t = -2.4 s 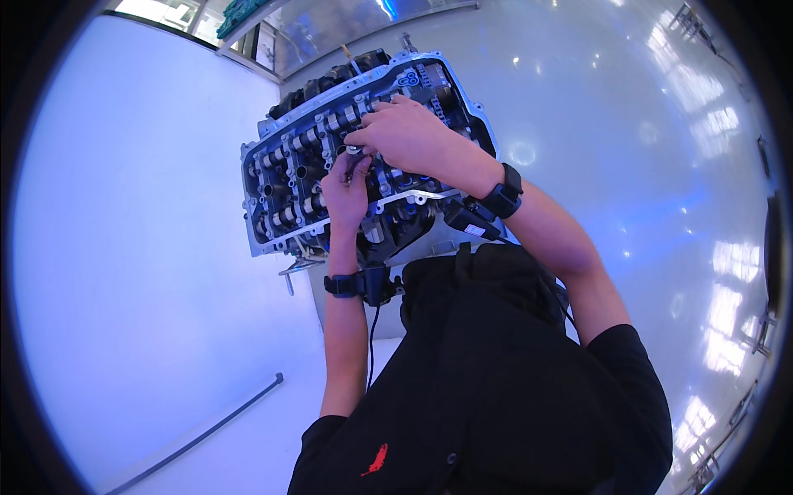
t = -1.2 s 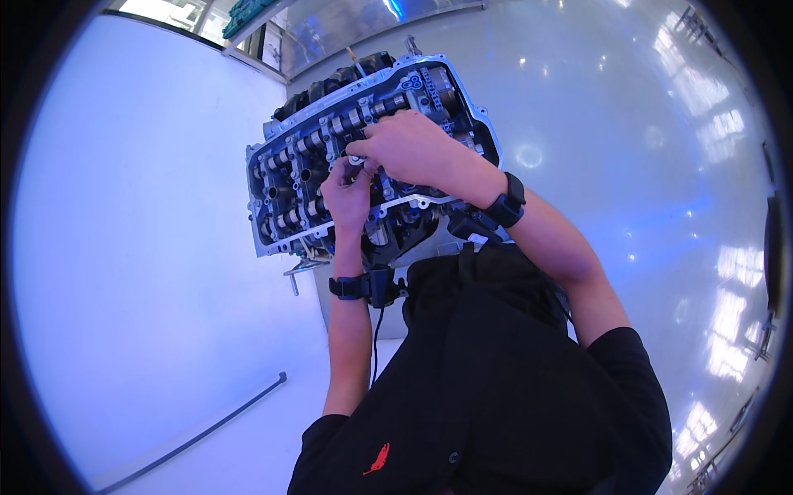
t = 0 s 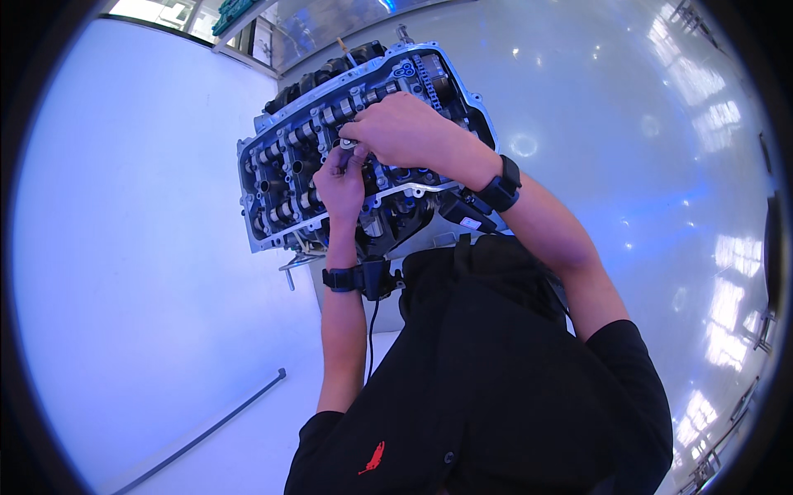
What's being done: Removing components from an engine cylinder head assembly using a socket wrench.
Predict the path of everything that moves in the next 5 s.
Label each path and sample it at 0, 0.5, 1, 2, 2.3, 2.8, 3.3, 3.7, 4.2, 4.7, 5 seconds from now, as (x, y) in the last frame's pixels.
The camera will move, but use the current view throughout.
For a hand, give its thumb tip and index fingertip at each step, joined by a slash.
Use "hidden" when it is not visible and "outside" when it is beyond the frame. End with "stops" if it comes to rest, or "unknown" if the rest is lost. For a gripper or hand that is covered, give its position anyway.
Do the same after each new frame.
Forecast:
right hand: (380, 148)/(353, 141) (381, 151)/(361, 145) (374, 146)/(352, 137) (363, 147)/(349, 138) (374, 143)/(348, 136) (368, 150)/(349, 140) (364, 144)/(349, 134) (362, 146)/(356, 131) (371, 146)/(355, 133) stops

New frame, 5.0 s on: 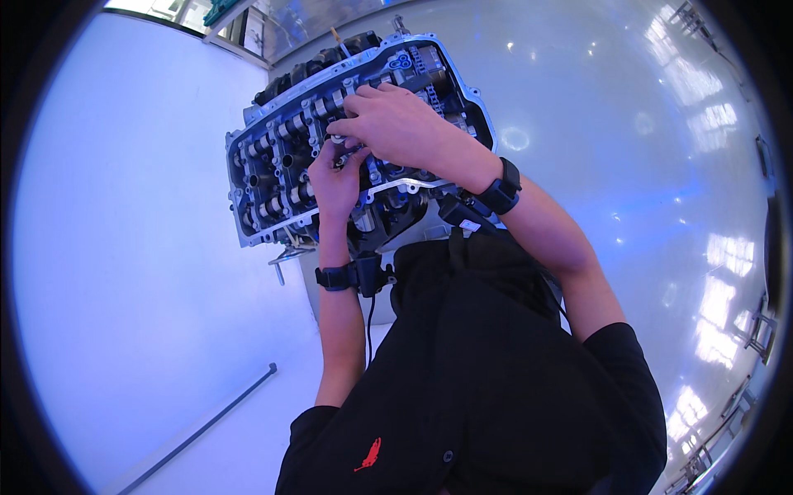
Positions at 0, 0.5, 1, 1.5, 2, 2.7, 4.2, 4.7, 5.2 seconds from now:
ratchet socket wrench: (339, 139) (343, 141) (343, 145) (344, 144) (348, 147) (346, 148) (450, 97) (437, 108) (438, 107)
small dark metal socket: (339, 161) (342, 161) (344, 160) (346, 160) (350, 163) (346, 164) (356, 163) (349, 162) (363, 164)
left hand: (367, 151)/(354, 141) (365, 150)/(352, 140) (367, 145)/(355, 138) (368, 146)/(355, 138) (370, 149)/(356, 142) (369, 147)/(354, 143) (371, 150)/(368, 141) (359, 144)/(358, 137) (375, 149)/(373, 142)
right hand: (364, 142)/(338, 130) (364, 147)/(346, 137) (366, 153)/(347, 141) (365, 146)/(342, 139) (366, 150)/(338, 142) (364, 153)/(345, 142) (451, 112)/(445, 86) (434, 120)/(439, 100) (438, 122)/(435, 101)

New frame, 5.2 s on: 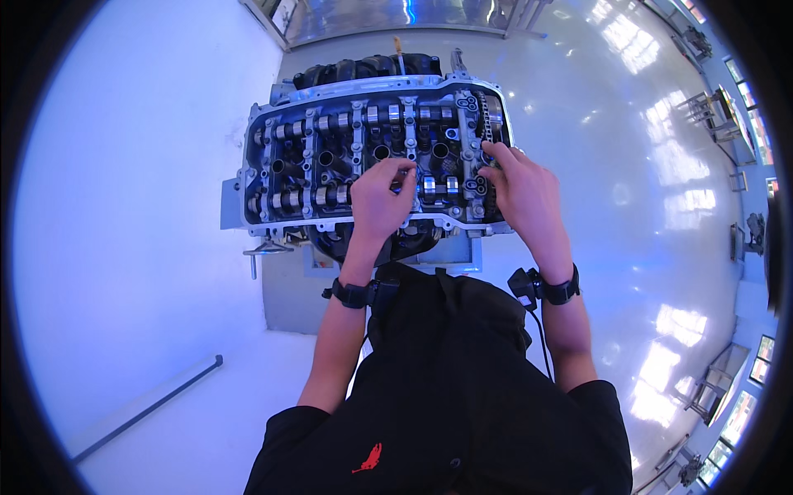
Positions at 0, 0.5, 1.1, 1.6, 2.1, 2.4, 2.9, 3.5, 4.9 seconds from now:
ratchet socket wrench: (491, 157) (503, 172) (511, 180) (505, 186) (507, 170) (508, 171) (501, 164) (498, 156) (492, 169)
small dark metal socket: (396, 184) (412, 191) (405, 190) (401, 189) (404, 190) (403, 190) (403, 191) hidden hidden
left hand: (412, 174)/(412, 166) (422, 182)/(422, 175) (419, 181)/(418, 174) (415, 180)/(414, 174) (417, 179)/(416, 174) (418, 178)/(417, 173) (416, 177)/(416, 169) (482, 177)/(481, 148) (483, 185)/(482, 171)
right hand: (486, 171)/(490, 152) (494, 177)/(506, 158) (503, 192)/(514, 173) (501, 201)/(509, 183) (501, 184)/(512, 166) (502, 185)/(512, 165) (502, 181)/(498, 154) (509, 164)/(492, 145) (502, 180)/(486, 156)

